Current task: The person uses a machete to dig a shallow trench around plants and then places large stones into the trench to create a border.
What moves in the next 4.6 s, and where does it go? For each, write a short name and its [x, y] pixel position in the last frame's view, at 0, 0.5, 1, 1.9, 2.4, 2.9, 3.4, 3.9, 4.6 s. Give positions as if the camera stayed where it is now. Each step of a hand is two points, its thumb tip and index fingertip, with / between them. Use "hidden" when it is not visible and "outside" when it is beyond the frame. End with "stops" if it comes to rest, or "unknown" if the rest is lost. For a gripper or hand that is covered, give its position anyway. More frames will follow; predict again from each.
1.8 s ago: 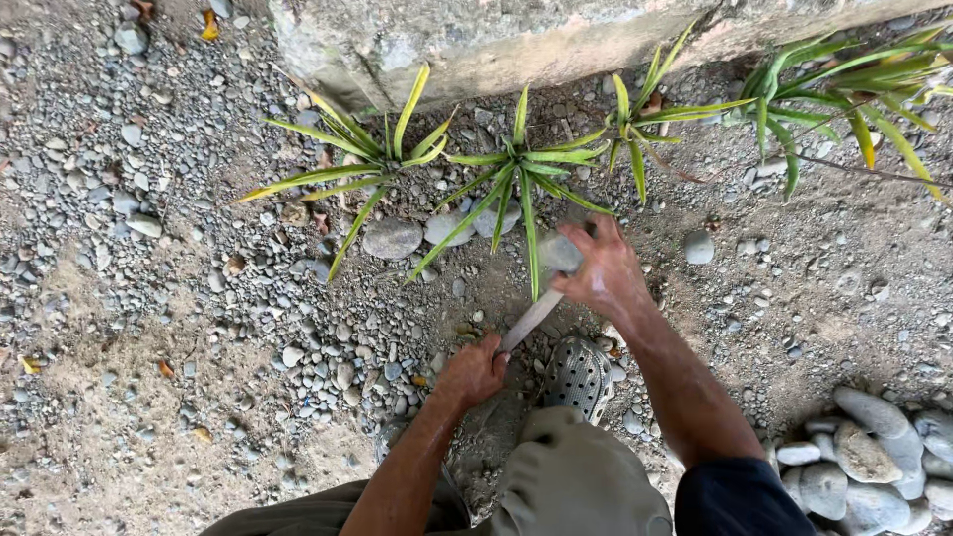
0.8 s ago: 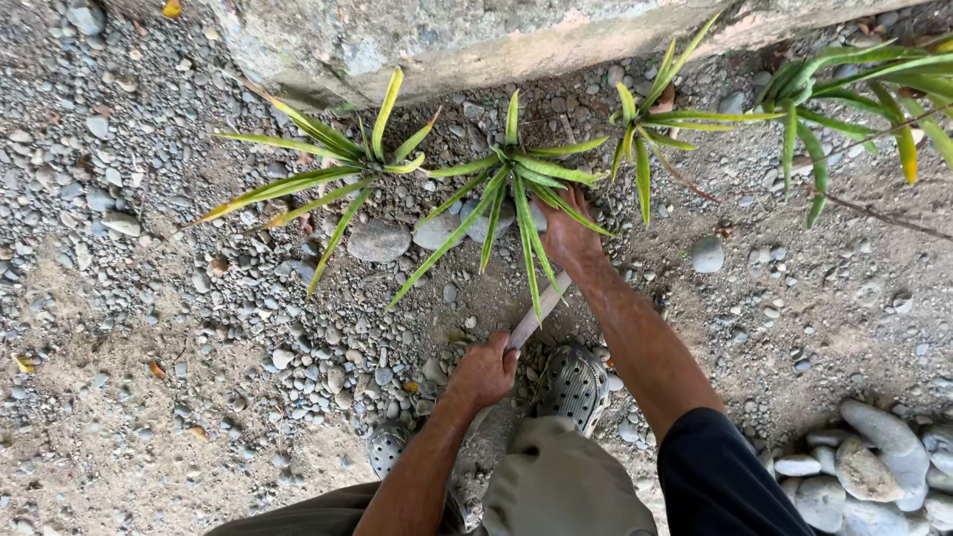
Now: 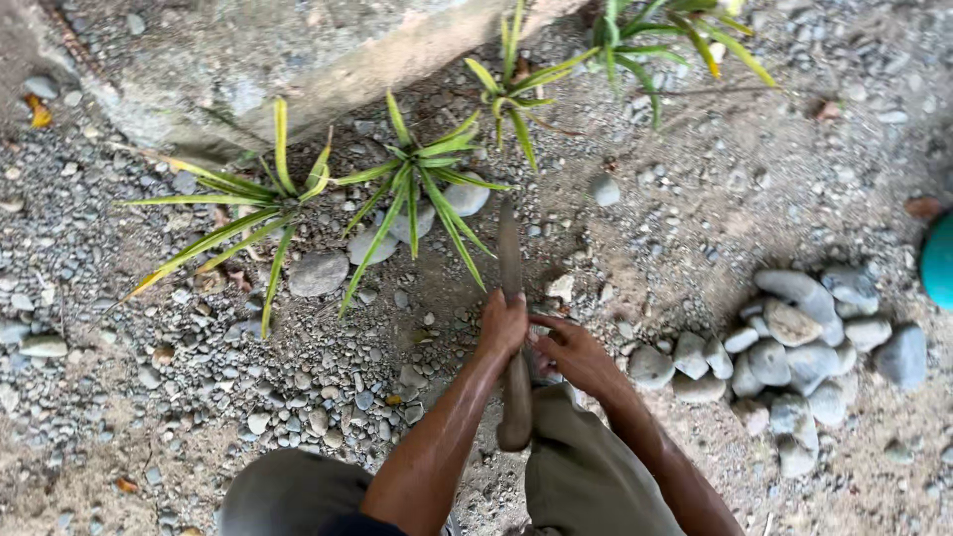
machete with wooden handle: [512, 320] [556, 313] [557, 272] [542, 226] [591, 241] [564, 220] [572, 233] [545, 223] [588, 230]
left hand: [521, 292]/[503, 294] [546, 268]/[552, 286] [545, 236]/[554, 253] [533, 210]/[537, 220] [569, 218]/[570, 225] [550, 193]/[550, 201] [554, 212]/[548, 217] [542, 203]/[539, 211] [572, 204]/[570, 210]
right hand: [540, 338]/[540, 315] [570, 367]/[573, 317] [573, 311]/[573, 265] [583, 290]/[575, 225] [637, 290]/[617, 232] [609, 270]/[594, 212] [618, 277]/[603, 234] [598, 280]/[584, 228] [629, 267]/[618, 227]

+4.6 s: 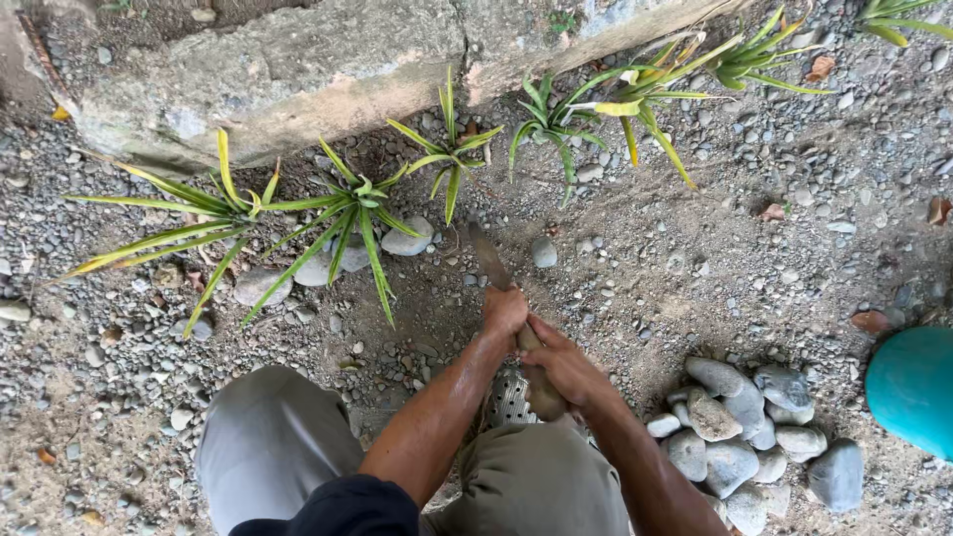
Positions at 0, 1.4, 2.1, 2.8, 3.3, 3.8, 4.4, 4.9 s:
machete with wooden handle: [515, 316] [532, 317] [484, 295] [540, 313] [516, 302] [545, 330] [496, 287] [494, 284]
left hand: [516, 288]/[516, 293] [531, 289]/[528, 295] [480, 271]/[486, 280] [540, 286]/[540, 296] [513, 276]/[514, 282] [536, 301]/[533, 303] [504, 274]/[499, 284] [492, 254]/[496, 267]
right hand: [525, 360]/[531, 319] [539, 356]/[543, 319] [509, 346]/[510, 297] [556, 356]/[561, 320] [519, 341]/[529, 295] [559, 369]/[556, 319] [499, 318]/[499, 291] [520, 336]/[518, 286]

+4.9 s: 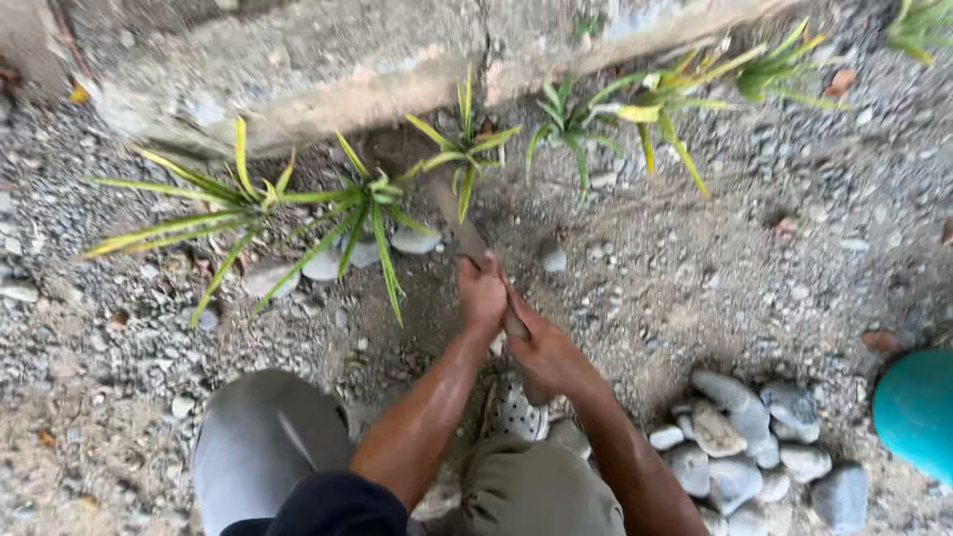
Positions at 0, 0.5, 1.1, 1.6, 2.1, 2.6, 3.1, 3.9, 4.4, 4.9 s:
machete with wooden handle: [490, 283] [478, 287] [471, 302] [471, 303] [484, 310] [468, 303] [451, 299] [457, 304] [477, 311] [459, 315]
left hand: [489, 251]/[492, 264] [486, 263]/[491, 275] [465, 270]/[471, 276] [459, 271]/[463, 276] [469, 270]/[477, 278] [457, 270]/[469, 277] [447, 267]/[455, 274] [454, 267]/[464, 275] [474, 266]/[478, 276] [463, 274]/[465, 287]
right hand: [516, 339]/[515, 287] [502, 347]/[504, 295] [501, 350]/[491, 294] [490, 349]/[484, 294] [489, 350]/[488, 298] [478, 343]/[483, 296] [453, 351]/[455, 298] [470, 353]/[470, 299] [484, 355]/[494, 303] [470, 337]/[479, 303]

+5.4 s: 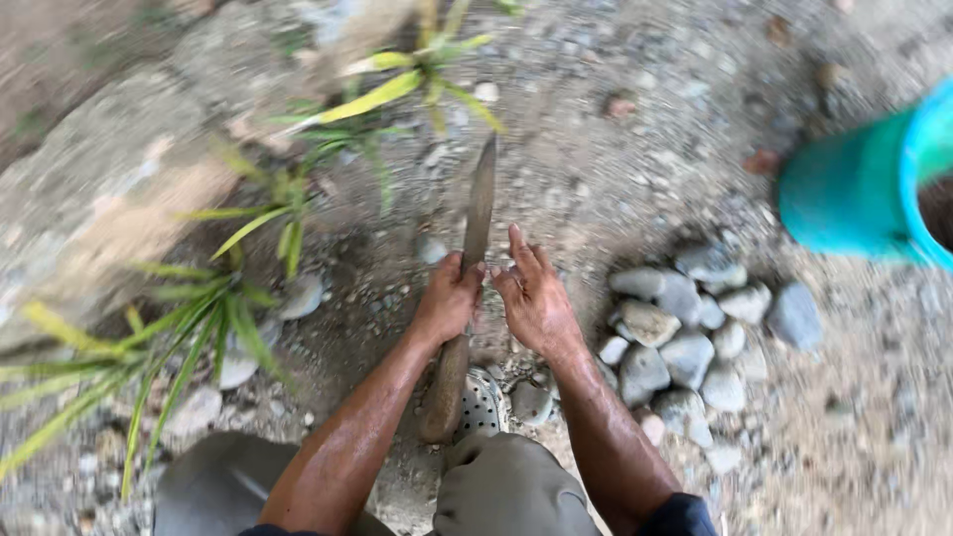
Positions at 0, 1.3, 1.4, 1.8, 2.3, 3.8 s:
machete with wooden handle: [466, 290] [626, 336] [625, 334] [605, 332] [605, 331] [318, 385]
tan speckled stone: [646, 322] [646, 322] [646, 322] [646, 322] [643, 325] [327, 347]
left hand: [480, 265]/[475, 273] [644, 338]/[630, 333] [641, 336]/[626, 333] [623, 331]/[606, 330] [622, 330]/[606, 328] [332, 399]/[321, 400]
right hand: [497, 274]/[504, 241] [667, 356]/[697, 332] [662, 355]/[693, 329] [634, 354]/[641, 306] [628, 349]/[638, 311] [349, 363]/[326, 322]

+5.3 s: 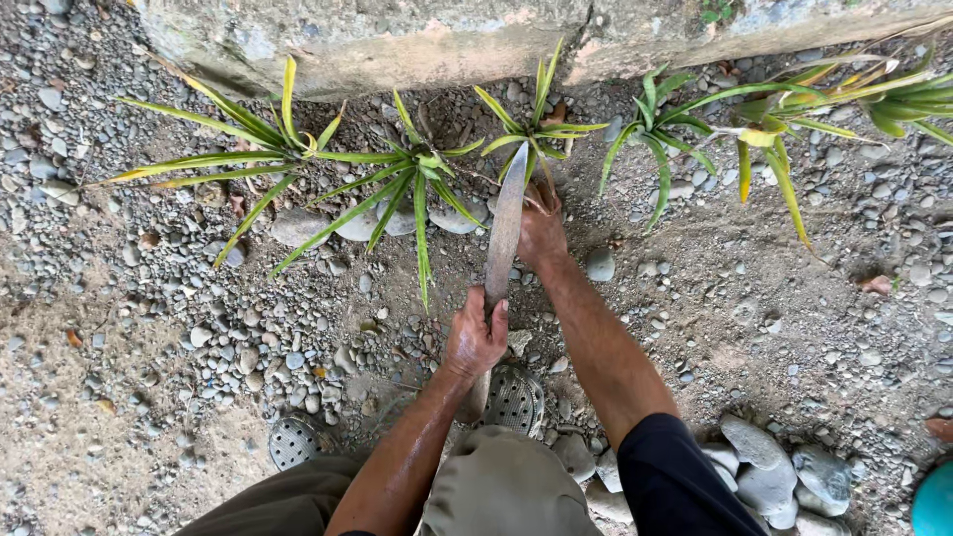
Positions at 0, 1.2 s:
machete with wooden handle: [497, 280] [621, 377]
tan speckled stone: [521, 208] [541, 217]
left hand: [503, 301]/[490, 296] [613, 327]/[614, 340]
right hand: [501, 222]/[504, 203] [616, 486]/[645, 440]

